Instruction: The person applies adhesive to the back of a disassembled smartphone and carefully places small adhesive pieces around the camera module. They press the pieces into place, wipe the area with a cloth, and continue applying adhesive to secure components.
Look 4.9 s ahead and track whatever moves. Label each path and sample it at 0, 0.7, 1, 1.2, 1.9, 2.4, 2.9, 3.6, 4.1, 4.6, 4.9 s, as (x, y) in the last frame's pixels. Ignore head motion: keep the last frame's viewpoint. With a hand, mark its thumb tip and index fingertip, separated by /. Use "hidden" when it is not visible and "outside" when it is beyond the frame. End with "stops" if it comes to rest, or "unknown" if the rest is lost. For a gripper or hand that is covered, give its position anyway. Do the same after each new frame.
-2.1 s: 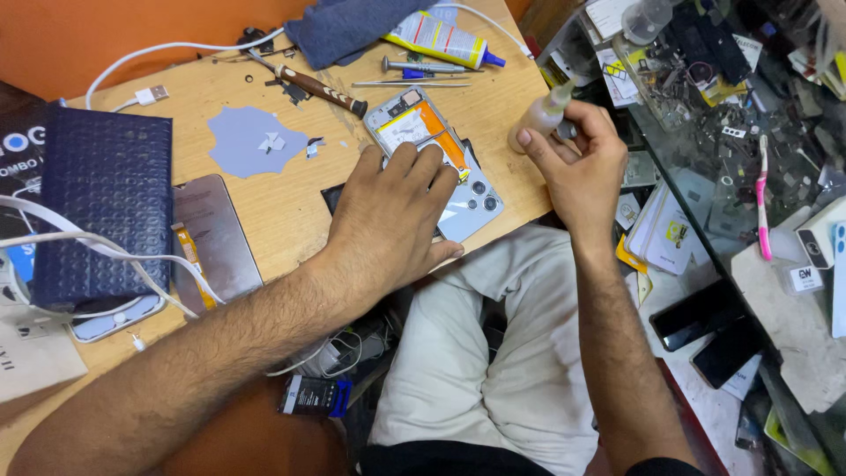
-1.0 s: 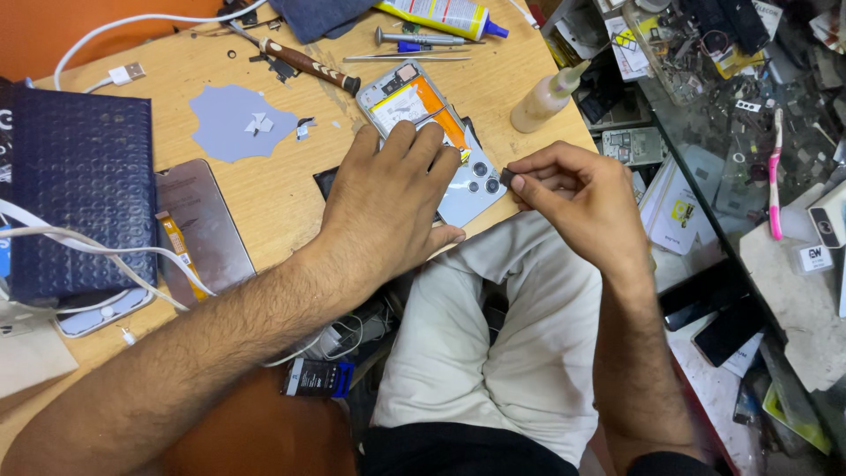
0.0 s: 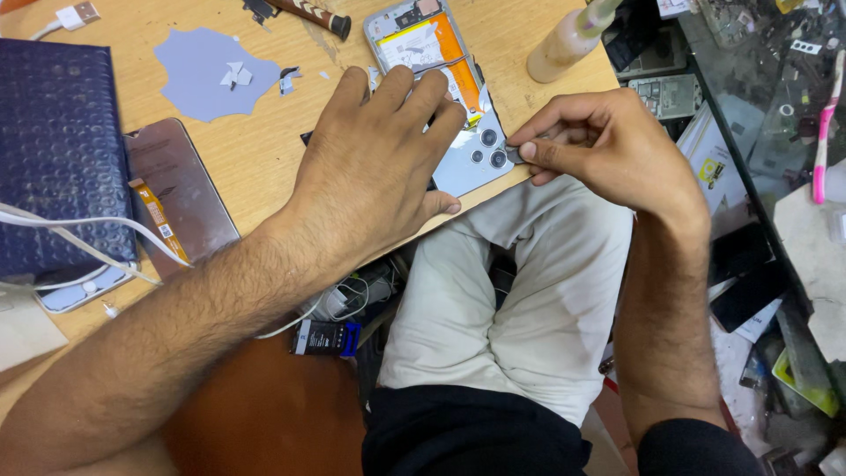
translucent squeeze bottle with green nozzle: (568, 42) (568, 42) (568, 42) (568, 42) (568, 42) (568, 42) (568, 42) (568, 42) (568, 42) (628, 99) (611, 122)
light blue smartphone with broken back: (439, 95) (448, 107) (449, 109) (449, 109) (449, 105) (439, 140) (430, 144) (428, 139) (410, 140) (403, 128) (400, 127)
small thin metal prying blade: (514, 155) (516, 167) (516, 172) (517, 174) (527, 169) (540, 158) (536, 156) (536, 159) (509, 99) stops
left hand: (454, 214)/(438, 113) (448, 214)/(439, 102) (447, 216)/(443, 101) (448, 216)/(442, 100) (465, 221)/(451, 106) (469, 229)/(471, 112) (478, 227)/(474, 111) (475, 223)/(473, 107) (475, 191)/(427, 103) (451, 185)/(417, 89) (448, 182)/(412, 89)
right hand: (528, 149)/(515, 139) (529, 165)/(520, 154) (528, 167)/(524, 159) (531, 174)/(529, 166) (534, 169)/(536, 160) (544, 154)/(547, 143) (538, 158)/(542, 148) (535, 161)/(541, 153) (592, 89)/(681, 39) (600, 123)/(644, 59) (591, 140)/(617, 103)

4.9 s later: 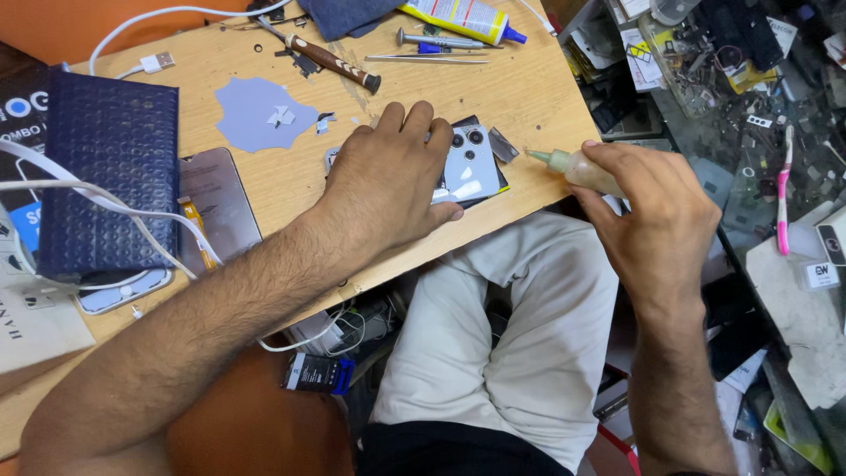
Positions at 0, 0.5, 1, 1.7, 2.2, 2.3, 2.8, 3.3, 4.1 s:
translucent squeeze bottle with green nozzle: (591, 172) (578, 179) (575, 178) (574, 197) (582, 212) (586, 218) (596, 82) (561, 84) (561, 84)
small thin metal prying blade: (502, 145) (502, 145) (502, 145) (502, 145) (502, 145) (502, 145) hidden hidden (507, 168)
left hand: (452, 217)/(424, 139) (452, 216)/(426, 137) (451, 215)/(423, 137) (452, 216)/(422, 138) (452, 215)/(422, 136) (451, 216)/(419, 138) (408, 234)/(404, 141) (390, 231)/(393, 140) (370, 213)/(378, 156)
right hand: (574, 186)/(593, 156) (566, 190)/(577, 152) (565, 185)/(575, 152) (567, 200)/(575, 175) (573, 215)/(584, 186) (573, 229)/(592, 198) (565, 90)/(616, 69) (575, 108)/(622, 98) (514, 175)/(511, 160)

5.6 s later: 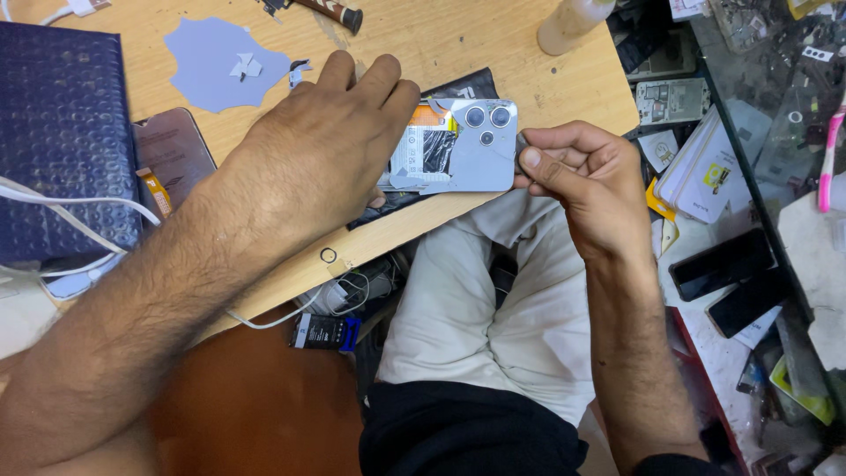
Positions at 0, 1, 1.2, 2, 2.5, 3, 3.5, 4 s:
light blue smartphone with broken back: (407, 145) (409, 148) (411, 147) (416, 89) (414, 104) stops
small thin metal prying blade: (521, 148) (519, 154) (519, 155) (533, 97) (529, 104) (531, 99) (532, 104) (537, 107)
left hand: (360, 179)/(388, 98) (366, 180)/(387, 109) (368, 174)/(389, 108) (482, 163)/(485, 13) (498, 132)/(495, 39) (499, 134)/(497, 47) (503, 136)/(498, 52) (492, 137)/(546, 43)
right hand: (530, 153)/(526, 139) (526, 159)/(526, 144) (524, 164)/(526, 145) (538, 93)/(539, 68) (530, 96)/(532, 78) (531, 98)/(536, 79) (527, 104)/(538, 85) (537, 103)/(544, 83)

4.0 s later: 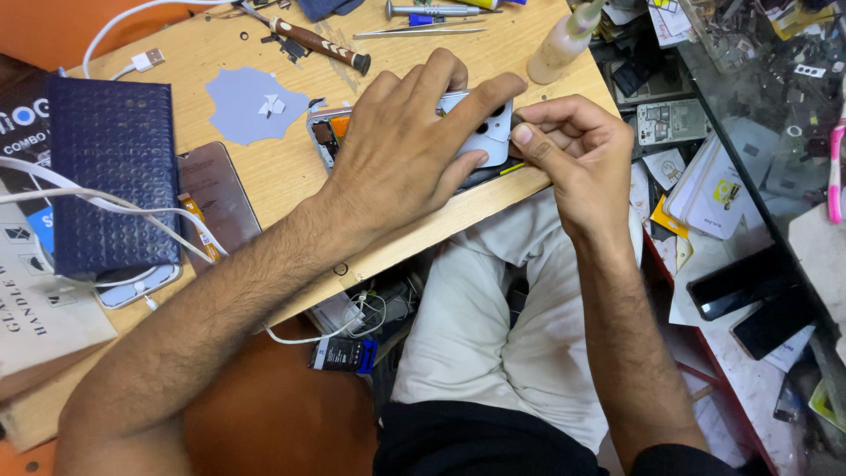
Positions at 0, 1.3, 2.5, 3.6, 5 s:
translucent squeeze bottle with green nozzle: (563, 45) hidden hidden hidden (733, 30)
light blue smartphone with broken back: (412, 136) (516, 95) (522, 92) (538, 89) (523, 94)
small thin metal prying blade: (516, 134) (547, 37) (556, 25) hidden hidden
left hand: (478, 161)/(512, 81) (525, 117)/(485, 40) (516, 85)/(542, 7) (510, 66)/outside (473, 42)/outside
right hand: (518, 131)/(524, 114) (598, 68)/(588, 38) (585, 16)/outside (555, 101)/(569, 81) (691, 128)/(727, 81)

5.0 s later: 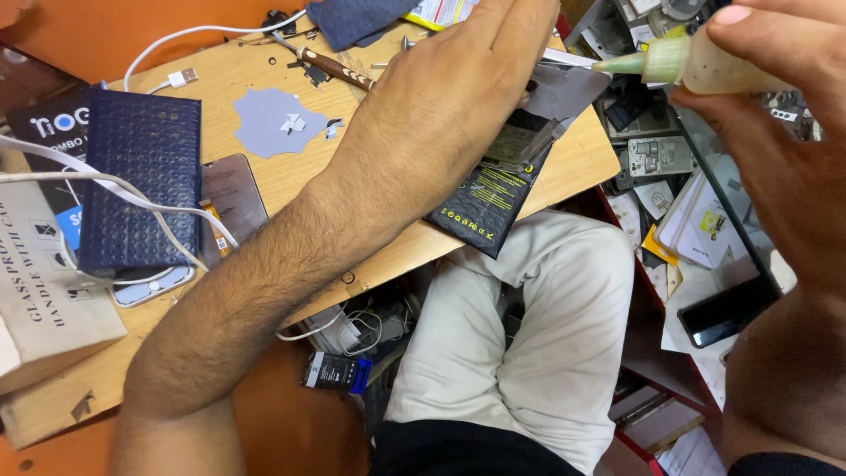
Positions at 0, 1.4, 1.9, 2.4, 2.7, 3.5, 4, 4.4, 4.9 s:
translucent squeeze bottle with green nozzle: (714, 63) (723, 71) (551, 34) (575, 49) stops
light blue smartphone with broken back: (535, 112) (550, 109) (553, 103) (543, 107) (636, 78) (493, 177) (449, 169) (442, 165) (444, 159)
flat black packet with yellow lettering: (494, 181) (494, 181) (494, 181) (494, 181) (500, 173) (441, 164) (424, 154) stops
left hand: (493, 67)/(519, 4) (508, 77)/(528, 26) (519, 76)/(533, 22) (538, 87)/(537, 33) (505, 214)/(487, 146) (426, 152)/(419, 123) (439, 225)/(418, 146) (431, 212)/(416, 141) (430, 212)/(420, 135)
right hand: (682, 147)/(710, 105) (684, 102)/(744, 24) (535, 78)/(559, 37) (532, 125)/(547, 76) (656, 93)/(671, 52) (508, 191)/(522, 152) (491, 193)/(480, 196) (507, 123)/(514, 114) (495, 118)/(504, 110)

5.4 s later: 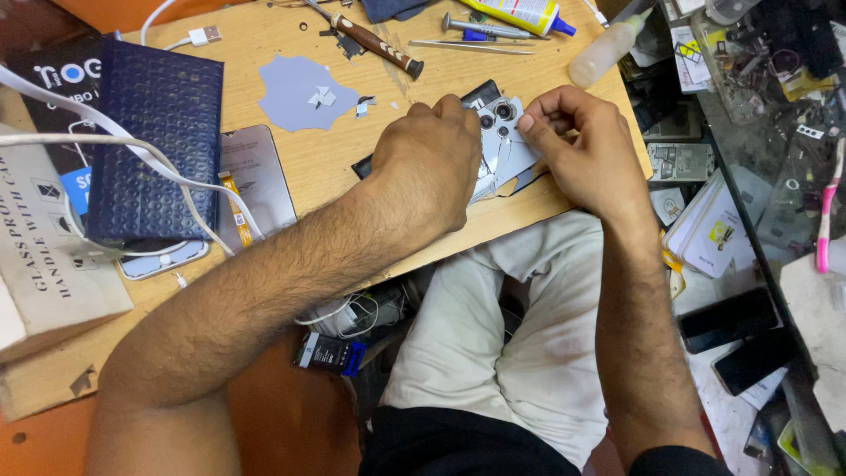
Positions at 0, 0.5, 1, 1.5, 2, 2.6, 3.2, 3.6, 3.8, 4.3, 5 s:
translucent squeeze bottle with green nozzle: (604, 52) (604, 52) (604, 52) (604, 52) (604, 52) (604, 52) (615, 62) (634, 47) (612, 49) (618, 61) (618, 61)
light blue smartphone with broken back: (465, 157) (461, 158) (461, 160) (457, 161) (459, 170) (471, 177) (475, 183) (473, 175) (473, 179) (475, 178) (457, 150)
flat black packet with yellow lettering: (443, 148) (443, 148) (443, 148) (443, 148) (443, 148) (443, 148) (443, 148) (443, 148) (443, 148) (443, 148) (457, 136)
light blue back-glass shard: (521, 114) (513, 112) (519, 115) (487, 51) (355, 43) (343, 85) (343, 85) (343, 85) (343, 85) (343, 85) hidden
left hand: (441, 208)/(439, 128) (442, 202)/(441, 129) (442, 203)/(440, 130) (444, 181)/(431, 124) (466, 187)/(454, 147) (493, 143)/(519, 127) (494, 147)/(522, 131) (492, 144)/(514, 134) (487, 140)/(512, 120) (476, 216)/(510, 95) (452, 198)/(479, 48)
right hand: (521, 122)/(529, 122) (508, 123)/(525, 119) (512, 112)/(532, 89) (497, 21)/outside (380, 37)/(367, 8) (552, 180)/(553, 163) (627, 36)/(678, 34) (619, 65)/(716, 14) (594, 59)/(682, 9) (602, 141)/(622, 128) (513, 178)/(505, 158)

